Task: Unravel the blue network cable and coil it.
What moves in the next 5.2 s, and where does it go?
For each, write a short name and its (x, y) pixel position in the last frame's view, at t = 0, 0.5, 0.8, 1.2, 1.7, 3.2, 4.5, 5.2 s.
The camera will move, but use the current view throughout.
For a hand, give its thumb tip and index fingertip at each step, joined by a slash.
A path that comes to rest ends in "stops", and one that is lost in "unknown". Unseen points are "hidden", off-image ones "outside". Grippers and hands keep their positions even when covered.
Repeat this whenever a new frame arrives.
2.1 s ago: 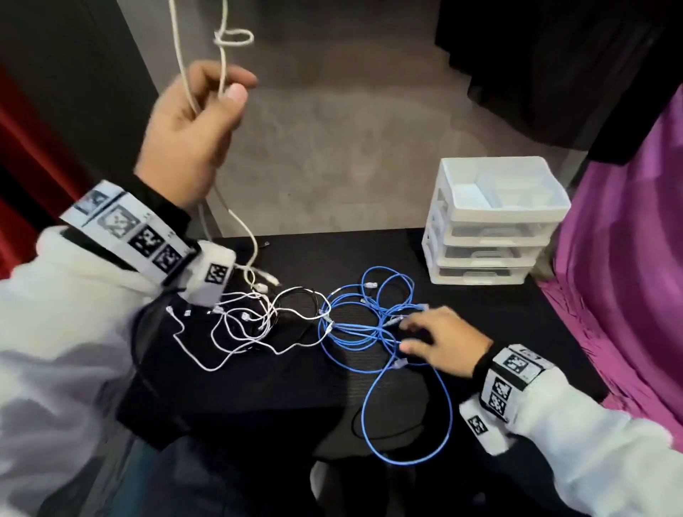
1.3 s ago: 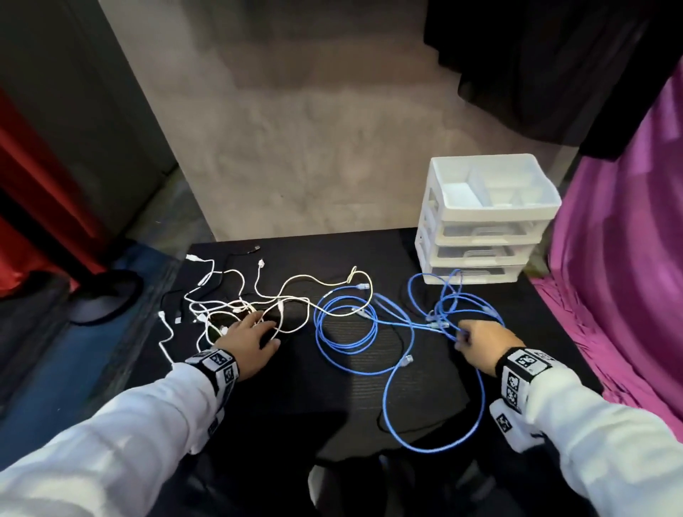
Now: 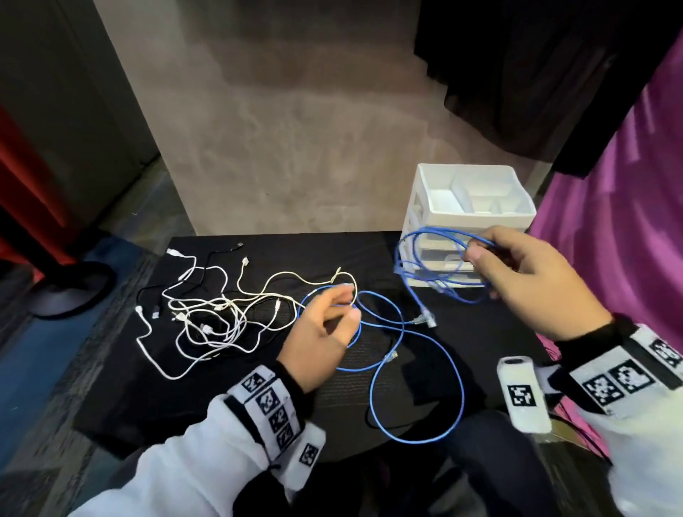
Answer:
blue network cable: (438, 256) (341, 237) (308, 260) (276, 267) (263, 271) (236, 288) stops
blue network cable: (416, 386) (416, 386) (416, 386) (416, 386) (416, 386) (418, 376) (425, 210) (270, 296)
left hand: (357, 314)/(356, 291) (272, 276)/(276, 270) (207, 285)/(190, 281) (224, 288)/(239, 278) (170, 284)/(170, 277) (301, 341)/(312, 330) (389, 358)/(359, 283) (226, 232)/(229, 247)
right hand: (468, 248)/(469, 262) (445, 220)/(435, 235) (457, 214)/(448, 229) (369, 251)/(353, 251) (390, 241)/(373, 259) (369, 427)/(378, 402) (511, 111)/(490, 100) (350, 257)/(337, 255)

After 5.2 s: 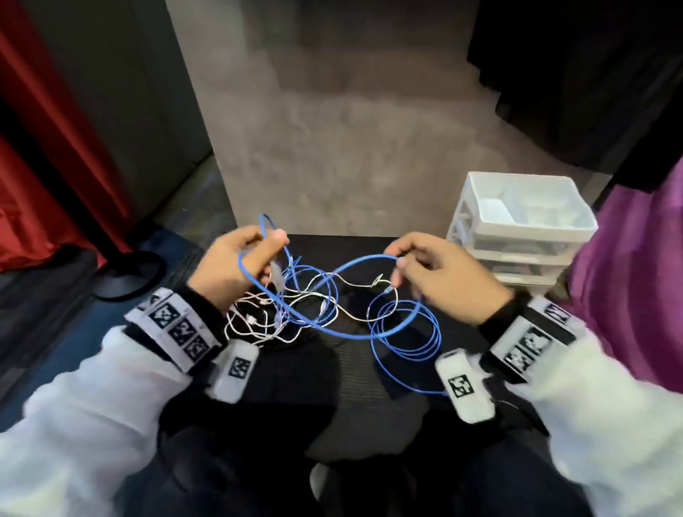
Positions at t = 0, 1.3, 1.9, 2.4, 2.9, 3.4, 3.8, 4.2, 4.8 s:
blue network cable: (336, 293) (297, 332) stops
blue network cable: (407, 332) (416, 338) (347, 330) (378, 358) (414, 357) (387, 315) (396, 324) (417, 372) (362, 348)
left hand: (285, 231)/(285, 245) (394, 345)/(405, 350) (247, 318)/(255, 321) (297, 325)/(308, 334) (301, 279)/(315, 286) (308, 328)/(321, 339) (353, 331)/(360, 341) (397, 392)/(388, 362) (304, 337)/(298, 350)
right hand: (401, 262)/(388, 259) (412, 361)/(426, 365) (579, 283)/(589, 286) (510, 289)/(507, 274) (424, 338)/(427, 348) (438, 318)/(434, 331) (382, 384)/(384, 390) (386, 386)/(386, 390) (511, 307)/(498, 320)

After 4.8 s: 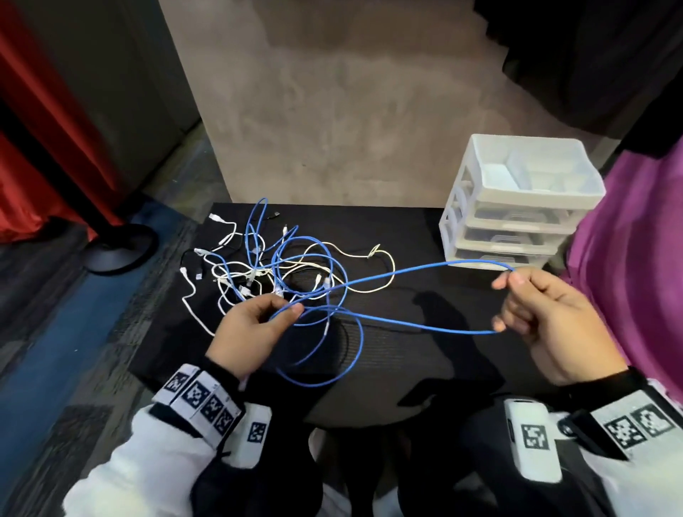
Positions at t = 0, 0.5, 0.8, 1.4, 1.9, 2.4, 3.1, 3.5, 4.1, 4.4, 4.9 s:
blue network cable: (357, 318) (375, 372) (377, 405) (413, 343) (389, 316) (377, 402) (399, 393) (404, 411) (435, 386) (424, 390) (346, 387)
left hand: (298, 308)/(293, 320) (345, 321)/(351, 349) (362, 329)/(367, 362) (279, 298)/(289, 319) (189, 283)/(204, 301) (298, 329)/(309, 344) (342, 358)/(347, 377) (379, 354)/(378, 377) (312, 301)/(332, 303) (363, 286)/(380, 316) (298, 263)/(326, 267)
right hand: (513, 275)/(499, 288) (389, 335)/(386, 308) (384, 334)/(381, 336) (502, 307)/(498, 293) (597, 301)/(607, 301) (472, 310)/(457, 315) (455, 308)/(437, 314) (417, 348)/(410, 355) (479, 287)/(465, 289) (436, 297)/(426, 299) (358, 416)/(359, 423)

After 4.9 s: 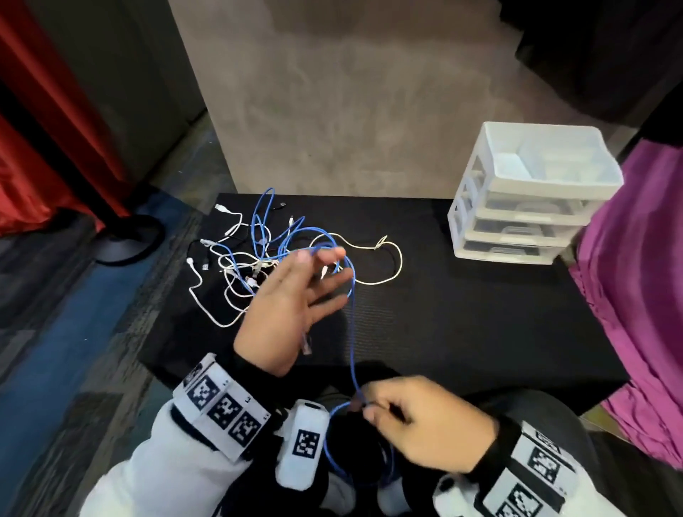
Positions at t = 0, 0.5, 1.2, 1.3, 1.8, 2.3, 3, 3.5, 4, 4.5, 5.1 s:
blue network cable: (354, 378) (379, 375) (380, 351) (374, 368) (387, 402) (389, 396) (385, 375) (390, 379) (389, 389) (384, 389) (378, 389)
left hand: (306, 253)/(334, 257) (338, 279)/(357, 282) (353, 293)/(380, 306) (331, 270)/(357, 286) (360, 322)/(360, 348) (378, 326)/(378, 323) (351, 312)/(353, 323) (356, 319)/(362, 335) (372, 328)/(376, 335) (364, 322)/(375, 327) (378, 310)/(380, 341)
right hand: (367, 407)/(367, 415) (418, 330)/(404, 333) (420, 317)/(410, 321) (416, 325)/(402, 327) (401, 353)/(378, 342) (395, 341)/(408, 322) (429, 316)/(421, 325) (435, 304)/(417, 293) (408, 329)/(424, 316) (399, 334)/(394, 335) (386, 339)/(384, 339)

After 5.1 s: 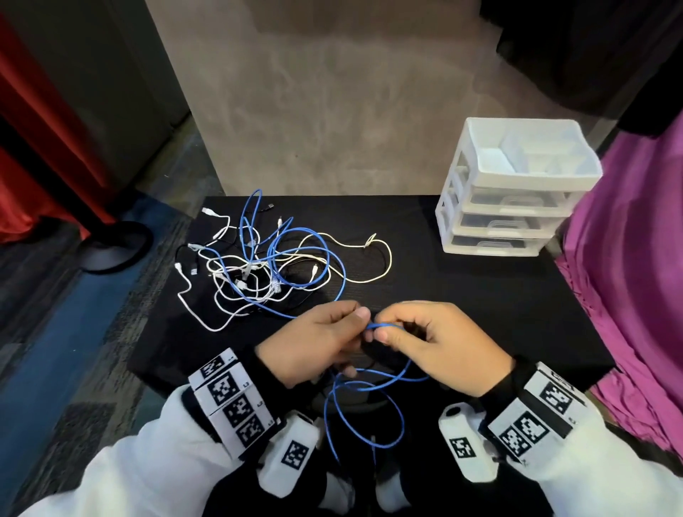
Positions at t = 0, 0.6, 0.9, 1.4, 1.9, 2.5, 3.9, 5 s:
blue network cable: (369, 386) (391, 351) (364, 336) (360, 308) (357, 312) (336, 381) (328, 331) (343, 339)
left hand: (366, 307)/(370, 338) (323, 270)/(334, 294) (282, 249)/(297, 265) (315, 299)/(326, 310) (330, 317)/(339, 322) (347, 314)/(338, 341) (272, 272)/(280, 288) (318, 277)/(326, 298)
right hand: (376, 336)/(374, 336) (425, 293)/(424, 310) (398, 355)/(403, 376) (403, 315)/(392, 317) (389, 335)/(381, 334) (350, 354)/(334, 333) (434, 363)/(419, 358) (397, 327)/(394, 324)

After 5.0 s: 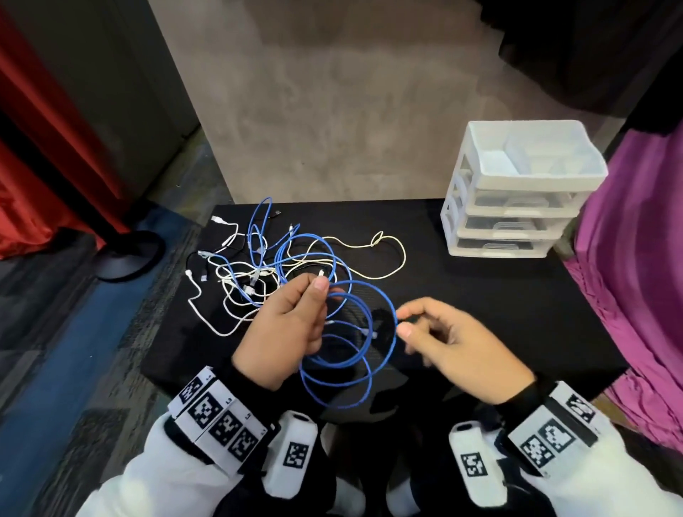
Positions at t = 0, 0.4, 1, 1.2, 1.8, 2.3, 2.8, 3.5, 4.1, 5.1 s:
blue network cable: (347, 341) (351, 332) (346, 336) (346, 335) (357, 352) (367, 374) (371, 359) (364, 354) (348, 335) (352, 312)
left hand: (321, 280)/(330, 300) (311, 299)/(328, 311) (303, 303)/(324, 315) (301, 299)/(319, 312) (336, 300)/(350, 314) (342, 312)/(357, 326) (350, 311)/(348, 338) (347, 304)/(355, 331) (301, 285)/(311, 307) (310, 293)/(319, 309)
right hand: (400, 329)/(397, 326) (361, 343)/(355, 345) (360, 344)/(356, 360) (358, 349)/(354, 367) (368, 332)/(356, 348) (374, 324)/(371, 337) (412, 278)/(411, 302) (369, 335)/(384, 346) (392, 322)/(392, 336) (374, 375)/(374, 369)

